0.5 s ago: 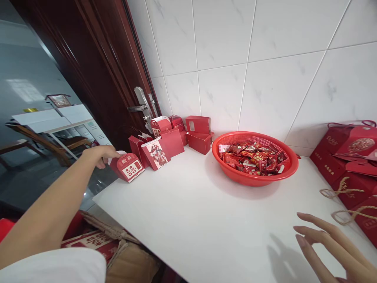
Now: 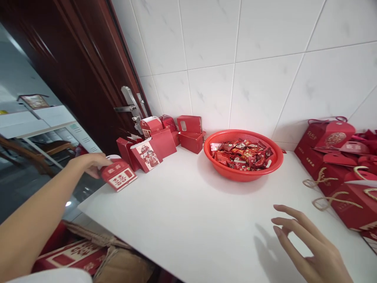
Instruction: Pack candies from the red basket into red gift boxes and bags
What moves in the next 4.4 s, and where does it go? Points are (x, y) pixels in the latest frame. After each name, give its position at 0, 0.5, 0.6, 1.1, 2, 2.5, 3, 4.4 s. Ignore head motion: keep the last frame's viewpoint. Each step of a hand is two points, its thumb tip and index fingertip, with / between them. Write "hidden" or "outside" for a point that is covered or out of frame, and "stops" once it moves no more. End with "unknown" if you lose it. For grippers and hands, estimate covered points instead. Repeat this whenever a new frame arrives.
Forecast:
red double-happiness gift box with arched flaps: hidden (174, 187) (215, 194) (243, 203) (233, 202) stops
right hand: (278, 233)/(273, 226) (267, 223)/(259, 216) (270, 216)/(264, 199) (269, 197)/(270, 201) (282, 180)/(273, 175) (250, 141)/(250, 141) (250, 143)/(251, 143) (256, 137)/(259, 134)

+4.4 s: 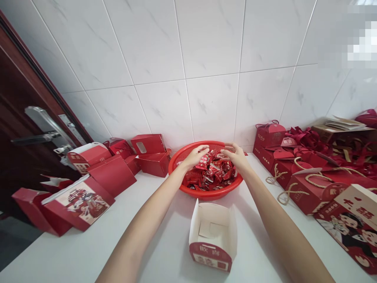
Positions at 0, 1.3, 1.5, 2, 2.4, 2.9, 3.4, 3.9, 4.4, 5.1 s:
red candy packet with white label: hidden (230, 150) (231, 149) (230, 150) (230, 148) (229, 150) (225, 154) (225, 153) (225, 154) (223, 157)
red polka-dot candy packet: hidden hidden hidden (205, 146) (203, 146) (202, 147) (203, 145) (211, 152) stops
left hand: (209, 149)/(211, 146) (225, 184)/(231, 179) (222, 176)/(221, 169) (204, 162)/(208, 156) (206, 156)/(208, 148) (207, 154)/(207, 142) (210, 150)/(209, 138) (211, 157)/(216, 147) (217, 155)/(218, 149) (217, 154)/(216, 147)
right hand: (220, 150)/(223, 145) (226, 145)/(231, 148) (227, 144)/(232, 148) (226, 146)/(230, 148) (222, 150)/(227, 149) (220, 152)/(220, 150) (217, 151)/(216, 150) (216, 150)/(216, 151) (216, 152)/(217, 151) (213, 155)/(217, 157)

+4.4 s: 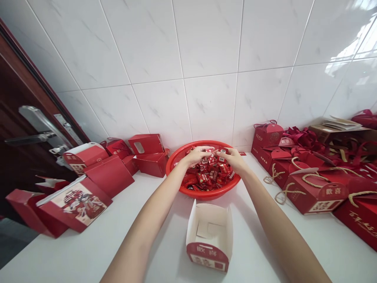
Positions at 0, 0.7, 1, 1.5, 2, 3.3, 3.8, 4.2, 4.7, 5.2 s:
red candy packet with white label: (223, 155) (221, 157) (222, 156) (229, 151) (230, 150) stops
red polka-dot candy packet: (210, 153) (211, 153) (215, 152) (222, 147) (223, 146) (222, 147) (222, 147) (222, 146) stops
left hand: (215, 155)/(217, 150) (215, 155)/(214, 148) (217, 154)/(215, 147) (217, 177)/(222, 175) (213, 181)/(222, 161) (214, 160)/(215, 162) (207, 154)/(209, 155) (204, 151)/(206, 152) (226, 173)/(228, 168) (221, 177)/(229, 173)
right hand: (213, 153)/(214, 152) (211, 156)/(215, 158) (212, 155)/(215, 156) (222, 146)/(224, 149) stops

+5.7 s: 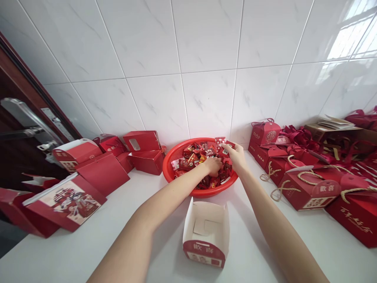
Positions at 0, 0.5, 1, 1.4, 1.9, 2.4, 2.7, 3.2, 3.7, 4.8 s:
red double-happiness gift box with arched flaps: (206, 234) (206, 234) (206, 234) (206, 234) (206, 234) (206, 234) (206, 234) (206, 234) hidden (215, 241)
red candy packet with white label: (228, 147) (228, 147) (228, 147) (229, 146) (231, 142) (248, 137) (256, 146) (227, 173) (215, 190) hidden
red polka-dot candy packet: (221, 143) (221, 144) (220, 143) (222, 142) (221, 135) (235, 127) (237, 135) (204, 167) (199, 234) hidden
small red wrapped candy: hidden hidden hidden (219, 161) (220, 173) (212, 166) (215, 209) (201, 230) hidden hidden
left hand: (215, 174)/(219, 172) (219, 176)/(220, 173) (217, 171)/(220, 174) (218, 167)/(222, 167) (218, 176)/(221, 176) (218, 162)/(220, 151) (216, 200)/(218, 182) (198, 224)/(212, 206) unknown
right hand: (221, 143)/(223, 145) (220, 143)/(222, 145) (220, 143)/(221, 145) (222, 141)/(223, 144) (224, 134)/(224, 138) (239, 126)/(237, 128) (244, 133)/(241, 132) (211, 174)/(210, 166) (201, 202)/(198, 199) (219, 234)/(218, 235)

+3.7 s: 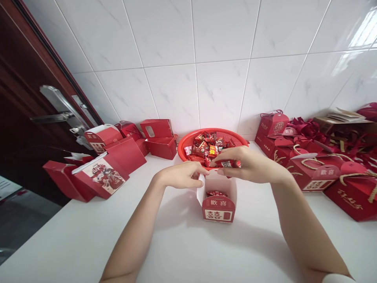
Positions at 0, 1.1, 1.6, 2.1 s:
right hand: (218, 171)/(214, 171) (230, 199)/(229, 199) (244, 192)/(244, 192) (235, 197)/(243, 192)

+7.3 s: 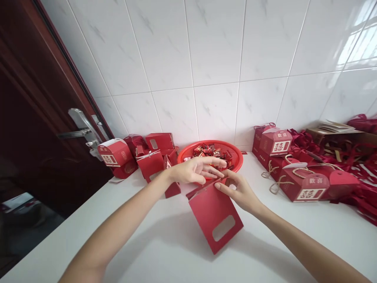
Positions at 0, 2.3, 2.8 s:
plain red gift bag with oval window: (214, 215) (206, 202) (206, 202)
left hand: (208, 187)/(228, 166) (214, 179)/(222, 171) (212, 169)/(217, 167)

